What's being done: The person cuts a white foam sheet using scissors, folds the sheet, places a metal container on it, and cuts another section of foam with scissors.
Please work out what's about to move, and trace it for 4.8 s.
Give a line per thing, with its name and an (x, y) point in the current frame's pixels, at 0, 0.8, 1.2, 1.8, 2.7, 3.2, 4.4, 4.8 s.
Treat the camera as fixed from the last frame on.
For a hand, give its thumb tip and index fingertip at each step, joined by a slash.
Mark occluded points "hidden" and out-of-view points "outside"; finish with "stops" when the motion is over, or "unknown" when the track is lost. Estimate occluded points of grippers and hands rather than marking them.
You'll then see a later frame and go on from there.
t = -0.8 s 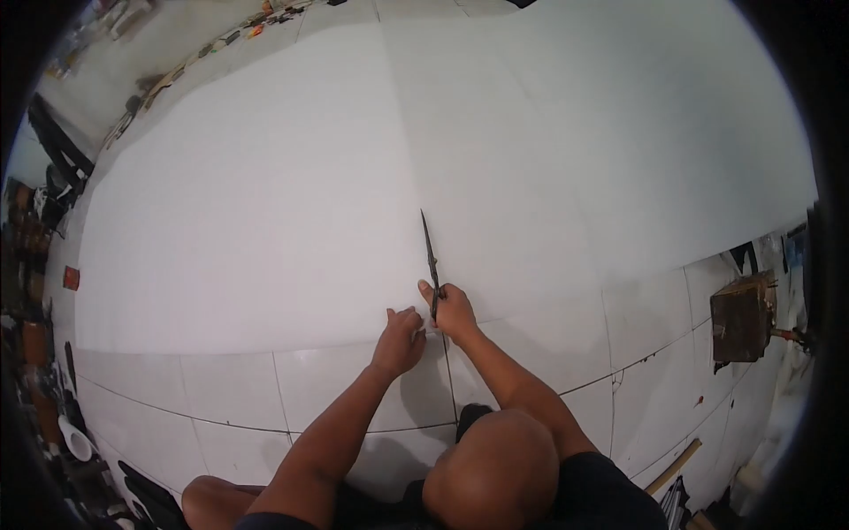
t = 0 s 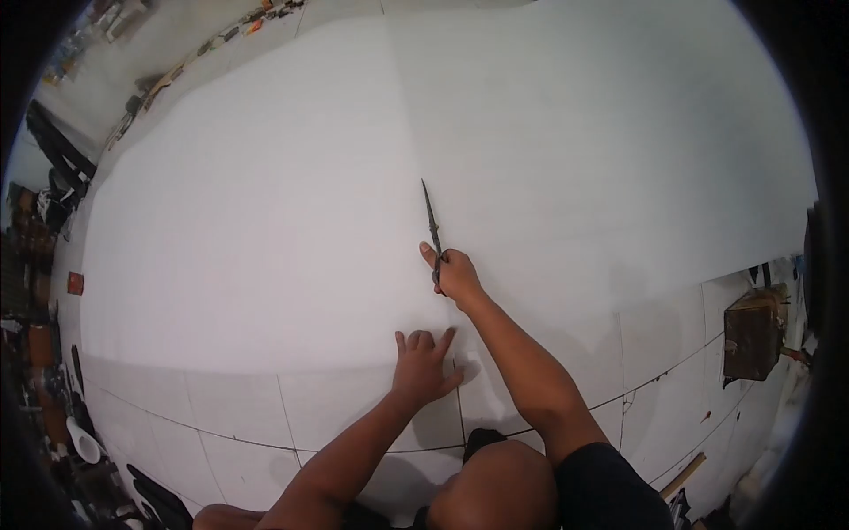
large black scissors: (435, 235) (419, 166) (413, 133) (413, 128) (396, 68) (393, 54) (383, 23) (382, 19)
left hand: (456, 369)/(445, 339) (465, 366)/(458, 327) (469, 369)/(460, 328) (388, 160)/(365, 145) (386, 171)/(363, 154) (369, 95)/(350, 90) (377, 89)/(358, 82) unknown
right hand: (420, 248)/(439, 273) (407, 173)/(421, 199) (399, 138)/(413, 161) (404, 135)/(413, 160) (387, 77)/(399, 95) (384, 62)/(396, 76) (378, 26)/(386, 42) (378, 21)/(385, 36)

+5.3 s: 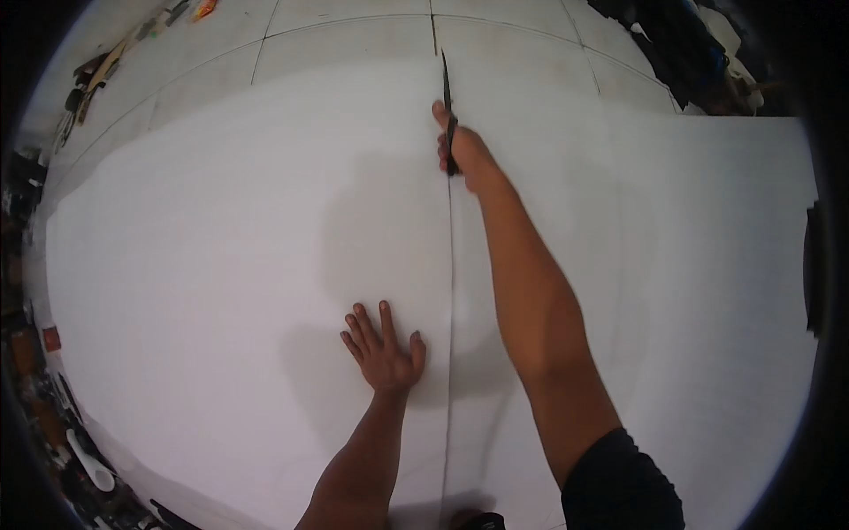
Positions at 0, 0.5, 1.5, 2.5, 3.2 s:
large black scissors: (450, 110) (542, 269) outside (528, 529) (528, 529)
long white foam sheet: (637, 305) (637, 305) (637, 305) outside (704, 524)
left hand: (413, 336)/(382, 304) (413, 334)/(382, 304) outside/(289, 529) (310, 519)/(312, 523) outside
right hand: (434, 111)/(445, 146) (494, 305)/(502, 309) outside outside/(456, 529) outside

